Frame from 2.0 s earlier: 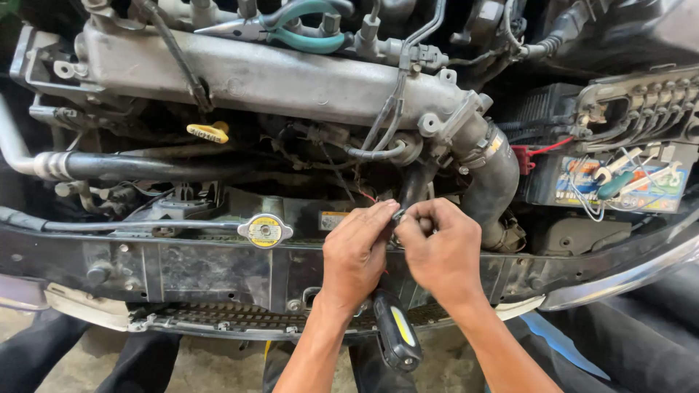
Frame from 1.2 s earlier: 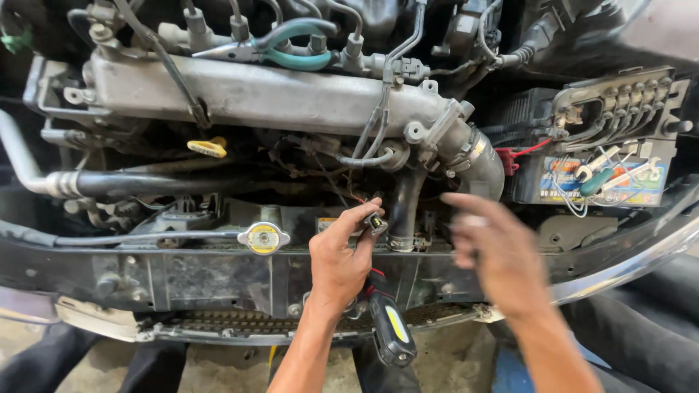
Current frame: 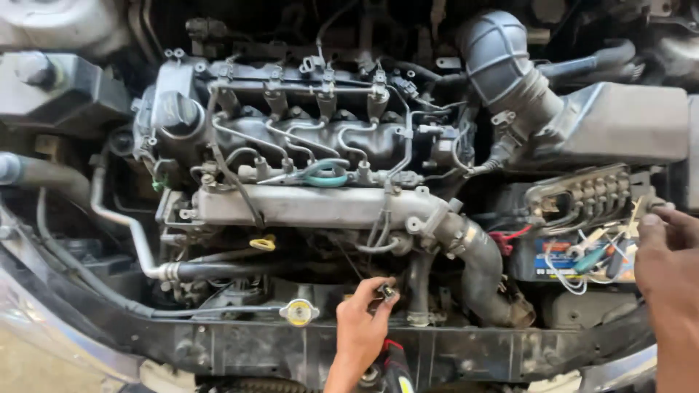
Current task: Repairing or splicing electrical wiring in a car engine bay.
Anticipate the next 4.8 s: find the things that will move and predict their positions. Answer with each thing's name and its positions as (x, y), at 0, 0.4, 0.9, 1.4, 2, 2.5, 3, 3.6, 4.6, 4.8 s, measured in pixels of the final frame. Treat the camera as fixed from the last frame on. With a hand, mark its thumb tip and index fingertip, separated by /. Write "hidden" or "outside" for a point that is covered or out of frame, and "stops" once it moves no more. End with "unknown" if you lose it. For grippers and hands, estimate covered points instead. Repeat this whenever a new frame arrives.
small black wiring connector: (387, 291) (395, 294) (400, 298) (395, 297) (377, 314) (387, 303) (389, 303) (394, 315) (412, 293) (413, 294)
teal-handled needle-nose pliers: (306, 175) (306, 175) (427, 237) (511, 322) (510, 339) (508, 343) (506, 342) (477, 347) (443, 337) (443, 338)
thin dark-handled pick screwdriver: (636, 223) (619, 264) stops
tiny yellow connector retainer clip: (388, 290) (396, 293) (401, 297) (395, 297) (376, 315) hidden hidden hidden hidden hidden
left hand: (393, 295)/(388, 281) (400, 299)/(397, 286) (403, 303)/(402, 280) (398, 302)/(400, 281) (377, 321)/(378, 303) (383, 318)/(372, 285) (385, 316)/(381, 296) (388, 317)/(390, 306) (403, 294)/(404, 290) (404, 295)/(407, 290)
right hand: (649, 213)/(657, 209) (381, 215)/(376, 191) (434, 263)/(424, 223) (506, 337)/(495, 333) (509, 360)/(496, 332) (507, 359)/(494, 336) (506, 358)/(492, 335) (478, 363)/(478, 379) (439, 353)/(457, 368) (438, 352)/(453, 373)

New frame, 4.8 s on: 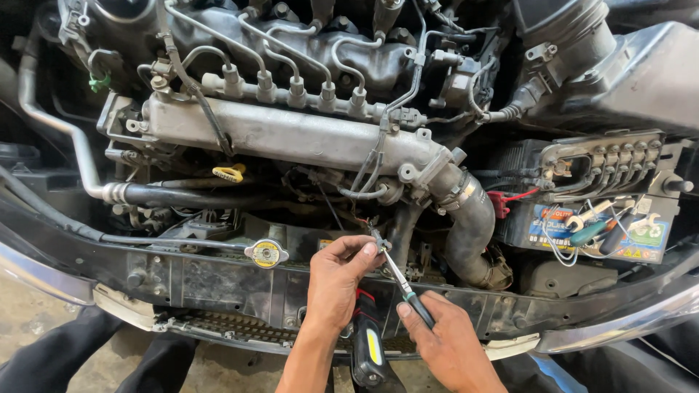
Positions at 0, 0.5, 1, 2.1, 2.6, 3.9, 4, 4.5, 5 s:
small black wiring connector: (381, 246) (373, 245) (354, 232) (343, 236) (342, 233) (344, 234) (344, 233) (338, 236) (353, 232)
teal-handled needle-nose pliers: (407, 293) (395, 297) (481, 299) hidden (627, 243) hidden hidden (628, 268) (628, 268)
thin dark-handled pick screwdriver: (616, 234) (616, 234) (616, 234) (616, 234) (616, 234) (632, 198) (635, 196) hidden hidden
left hand: (371, 246)/(374, 241) (362, 234)/(377, 235) (339, 228)/(355, 227) (328, 226)/(346, 228) (328, 223)/(347, 226) (329, 223)/(349, 225) (329, 224)/(348, 226) (326, 225)/(347, 230) (337, 219)/(357, 229)
right hand: (401, 307)/(413, 327) (387, 306)/(396, 335) (468, 318)/(465, 334) (662, 248)/(656, 259) (595, 245)/(618, 254) (613, 195)/(628, 187) (617, 190)/(633, 183) (646, 191)/(664, 176) outside/(670, 271)

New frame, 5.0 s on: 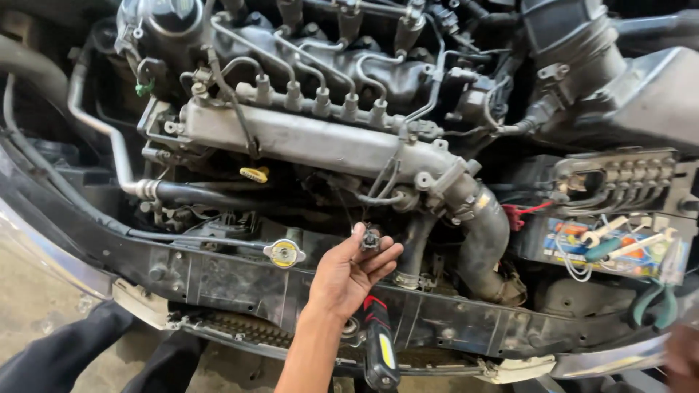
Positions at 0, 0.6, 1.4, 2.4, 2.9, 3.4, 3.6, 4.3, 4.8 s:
small black wiring connector: (370, 239) (377, 247) (373, 245) (379, 252) stops
thin dark-handled pick screwdriver: hidden (443, 285) (432, 282) (428, 282) (429, 289) (428, 279) (426, 278) (423, 281) (430, 280)
left hand: (355, 226)/(374, 236) (360, 231)/(379, 241) (357, 229)/(377, 241) (365, 234)/(382, 247) (366, 234)/(385, 247) stops
right hand: outside/(684, 285) (403, 267)/(413, 258) (392, 252)/(401, 247) (398, 257)/(404, 248) (401, 261)/(406, 256) (396, 251)/(402, 245) (391, 246)/(397, 246) (394, 251)/(399, 246) (401, 254)/(403, 244)

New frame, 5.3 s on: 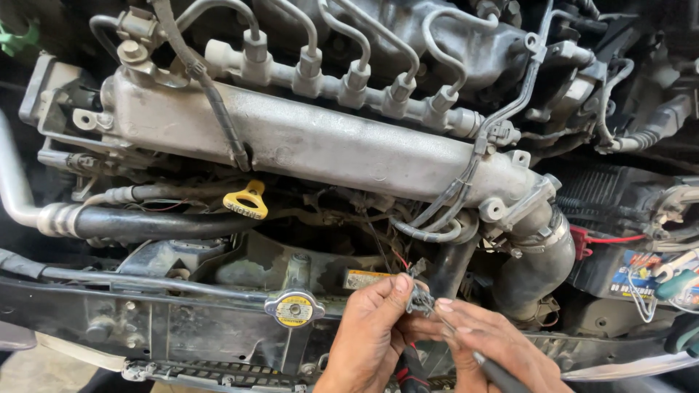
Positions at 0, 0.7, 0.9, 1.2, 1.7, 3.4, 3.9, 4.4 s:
small black wiring connector: (419, 300) (420, 300) (420, 299) (424, 310) (417, 311) (432, 329) (412, 307) (405, 324)
thin dark-handled pick screwdriver: (488, 367) (526, 372) hidden hidden hidden hidden hidden outside
black and red work light: (410, 373) (410, 373) (410, 373) (448, 390) outside (346, 365) outside outside
left hand: (400, 277)/(425, 297) (401, 277)/(427, 290) (402, 279)/(427, 295) (403, 289)/(428, 308) (400, 294)/(419, 303) (421, 312)/(426, 301) (263, 377)/(285, 337) (270, 331)/(299, 318)
right hand: (449, 327)/(456, 326) (458, 369)/(467, 363) outside (449, 390)/(445, 372) outside (458, 389)/(452, 360) outside outside

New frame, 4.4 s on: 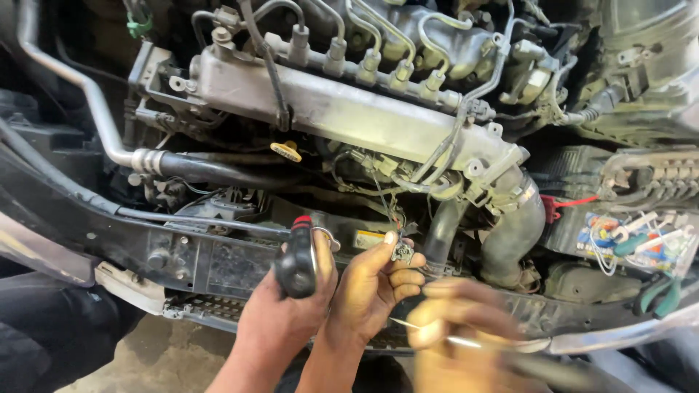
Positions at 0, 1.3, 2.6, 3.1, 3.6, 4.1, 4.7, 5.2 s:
small black wiring connector: (402, 253) (426, 260) (428, 257) (432, 255) (429, 244) (430, 243) (432, 245) (440, 246)
thin dark-handled pick screwdriver: (502, 354) (484, 306) (476, 309) (527, 307) (498, 250) (487, 240) (471, 250) (500, 233)
left hand: (291, 255)/(317, 242) (411, 242)/(428, 249) (411, 241)/(431, 245) (420, 252)/(432, 240) (427, 247)/(435, 234) stops
right hand: (490, 343)/(463, 306) (446, 282)/(462, 276) (446, 285)/(463, 277) (502, 292)/(518, 286) (462, 244)/(474, 236) (450, 238)/(463, 227) (436, 240)/(443, 232) (461, 226)/(466, 221)

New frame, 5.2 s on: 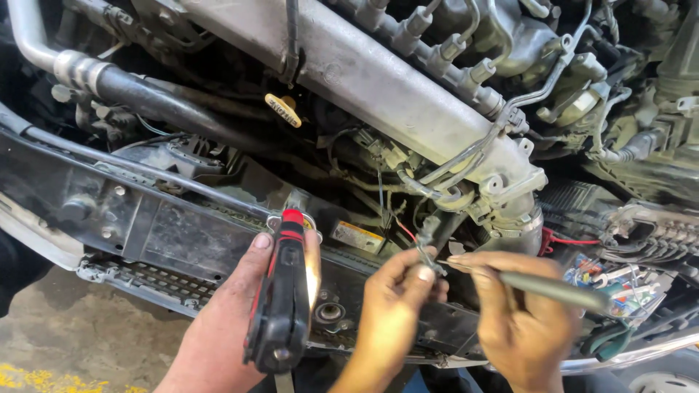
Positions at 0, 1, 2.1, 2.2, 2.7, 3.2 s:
thin dark-handled pick screwdriver: (524, 284) (501, 324) (514, 318) (524, 323) (516, 322) (495, 312)
left hand: (426, 270)/(433, 254) (409, 255)/(435, 261) (417, 258)/(438, 260) (417, 257)/(438, 259) stops
right hand: (479, 262)/(488, 259) (471, 296)/(492, 290) (485, 303)/(493, 285) (495, 310)/(504, 292) (490, 315)/(500, 291) (492, 326)/(498, 300)

